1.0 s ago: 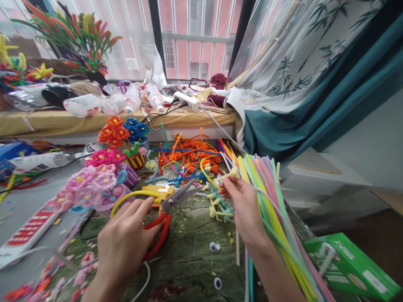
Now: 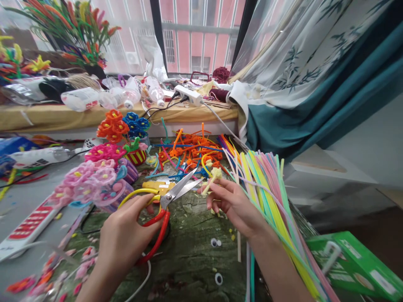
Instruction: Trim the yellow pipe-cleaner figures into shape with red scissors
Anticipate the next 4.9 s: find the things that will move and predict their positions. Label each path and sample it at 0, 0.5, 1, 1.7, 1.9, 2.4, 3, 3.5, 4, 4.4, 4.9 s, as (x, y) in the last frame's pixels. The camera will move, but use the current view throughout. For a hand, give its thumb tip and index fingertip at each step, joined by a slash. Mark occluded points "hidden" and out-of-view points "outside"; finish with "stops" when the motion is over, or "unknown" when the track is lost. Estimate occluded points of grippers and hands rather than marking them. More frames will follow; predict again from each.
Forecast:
scissors with red and yellow handles: (164, 202) (160, 198) (167, 205) (176, 215) (176, 213) (177, 213) stops
pale yellow pipe-cleaner figure: (212, 179) (208, 184) (214, 178) (224, 174) (224, 173) (224, 174) (223, 173) (222, 171) stops
left hand: (157, 212)/(155, 197) (155, 210)/(151, 195) (174, 217)/(168, 207) (175, 225)/(172, 226) (176, 226)/(172, 225) (174, 223)/(170, 229) (171, 223)/(172, 226) stops
right hand: (209, 185)/(205, 190) (202, 192)/(200, 196) (207, 184)/(207, 187) (215, 179)/(216, 179) (215, 180)/(216, 181) (215, 180)/(215, 181) (215, 180)/(216, 181) (214, 181)/(217, 180) (212, 180)/(212, 181) stops

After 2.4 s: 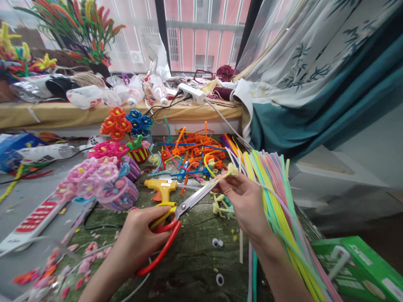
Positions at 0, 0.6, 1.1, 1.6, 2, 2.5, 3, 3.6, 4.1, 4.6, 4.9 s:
scissors with red and yellow handles: (178, 211) (177, 211) (177, 210) (178, 209) (178, 209) (179, 208) (179, 209) (179, 209) (179, 209) (173, 203) (170, 199)
pale yellow pipe-cleaner figure: (227, 173) (226, 173) (225, 170) (223, 168) (223, 168) (225, 168) (225, 167) (225, 167) (220, 168) (216, 189) hidden
right hand: (218, 179)/(217, 181) (218, 179)/(219, 180) (217, 180)/(220, 180) (215, 179)/(215, 180) (215, 180)/(216, 180) (215, 180)/(216, 180) (215, 179)/(216, 179) (215, 180)/(216, 180) (214, 181)/(212, 183) (219, 180)/(217, 182) (217, 186)/(211, 185)

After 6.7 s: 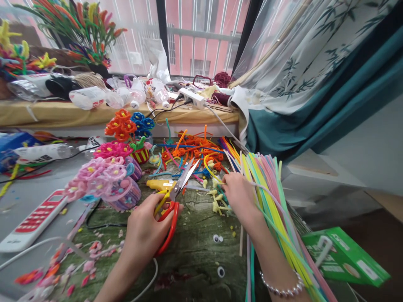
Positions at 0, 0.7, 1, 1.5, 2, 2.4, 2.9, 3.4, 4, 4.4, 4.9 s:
scissors with red and yellow handles: (173, 195) (174, 195) (175, 196) (176, 196) (177, 196) (177, 196) (177, 196) (178, 197) (179, 197) (179, 198) (173, 204)
pale yellow pipe-cleaner figure: (217, 181) (218, 183) (217, 186) (242, 166) (227, 181) (227, 175) stops
pale yellow pipe-cleaner figure: hidden hidden hidden hidden hidden hidden (221, 218) (221, 218) (215, 216) (218, 193) (217, 191)
left hand: (179, 204)/(170, 204) (180, 204)/(171, 202) (181, 204)/(172, 203) (182, 205)/(172, 203) (181, 205)/(173, 204) (180, 206)/(174, 204) (183, 206)/(174, 206) (184, 207)/(174, 204) (184, 208)/(175, 206) (183, 207)/(175, 203) (191, 214)/(183, 214)
right hand: (226, 184)/(221, 186) (216, 180)/(213, 190) (216, 183)/(212, 189) (240, 165)/(240, 171) (229, 183)/(228, 185) (226, 202)/(220, 201) (222, 209)/(220, 211) (230, 202)/(227, 205) (221, 220)/(220, 221) (212, 202)/(217, 205) (212, 194)/(216, 201)

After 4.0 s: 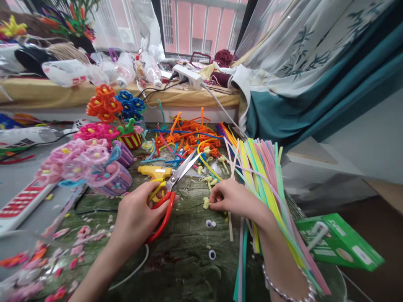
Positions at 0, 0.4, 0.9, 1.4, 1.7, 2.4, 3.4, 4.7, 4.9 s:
scissors with red and yellow handles: (169, 184) (170, 184) (161, 190) (160, 188) (154, 184) (157, 184) (151, 182) stops
pale yellow pipe-cleaner figure: (208, 203) (211, 180) (210, 177) (192, 186) (186, 185) (190, 185) (178, 189) (250, 152) (232, 157)
left hand: (174, 195)/(166, 193) (173, 194)/(165, 190) (180, 200)/(172, 201) (184, 203)/(177, 206) (180, 203)/(173, 200) (182, 203)/(175, 202) (178, 198)/(172, 199) stops
right hand: (213, 207)/(213, 208) (204, 188)/(209, 191) (203, 180)/(208, 187) (178, 190)/(196, 196) (177, 189)/(181, 192) (181, 192)/(187, 193) (167, 201)/(173, 200) (245, 154)/(244, 161) (228, 158)/(229, 164)

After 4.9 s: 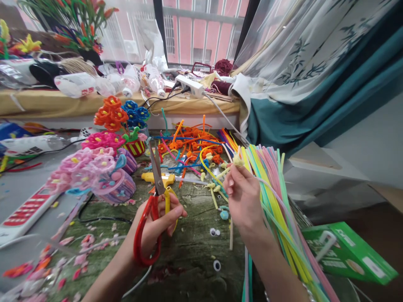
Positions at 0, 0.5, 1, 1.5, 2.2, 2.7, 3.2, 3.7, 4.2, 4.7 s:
scissors with red and yellow handles: (159, 189) (159, 188) (167, 193) (166, 200) (162, 199) (163, 198) (169, 196) (175, 198) (177, 204) (177, 206)
pale yellow pipe-cleaner figure: (236, 164) (242, 160) (220, 168) (186, 188) (183, 185) (184, 185) (207, 168) (220, 163) (224, 161) (224, 161)
left hand: (185, 205)/(178, 206) (184, 203)/(179, 206) (182, 198)/(174, 203) (188, 207)/(179, 211) (181, 201)/(177, 210) (181, 201)/(176, 210) (177, 208)/(171, 205) (182, 211)/(173, 212) (181, 219)/(167, 226) (179, 219)/(162, 229)
right hand: (231, 165)/(233, 171) (242, 162)/(242, 166) (215, 172)/(215, 173) (182, 193)/(188, 199) (177, 201)/(180, 202) (179, 202)/(180, 203) (200, 180)/(202, 185) (214, 172)/(213, 174) (217, 172)/(217, 171) (216, 173)/(217, 171)

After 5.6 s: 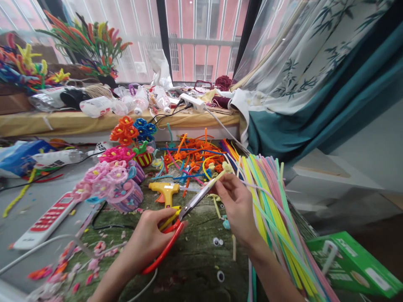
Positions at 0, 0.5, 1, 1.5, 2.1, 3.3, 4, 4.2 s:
left hand: (185, 226)/(172, 237) (186, 222)/(172, 237) (187, 224)/(174, 231) (182, 225)/(173, 226) (188, 225)/(177, 226) (186, 225)/(174, 231) (188, 226)/(176, 233) (187, 225)/(173, 234)

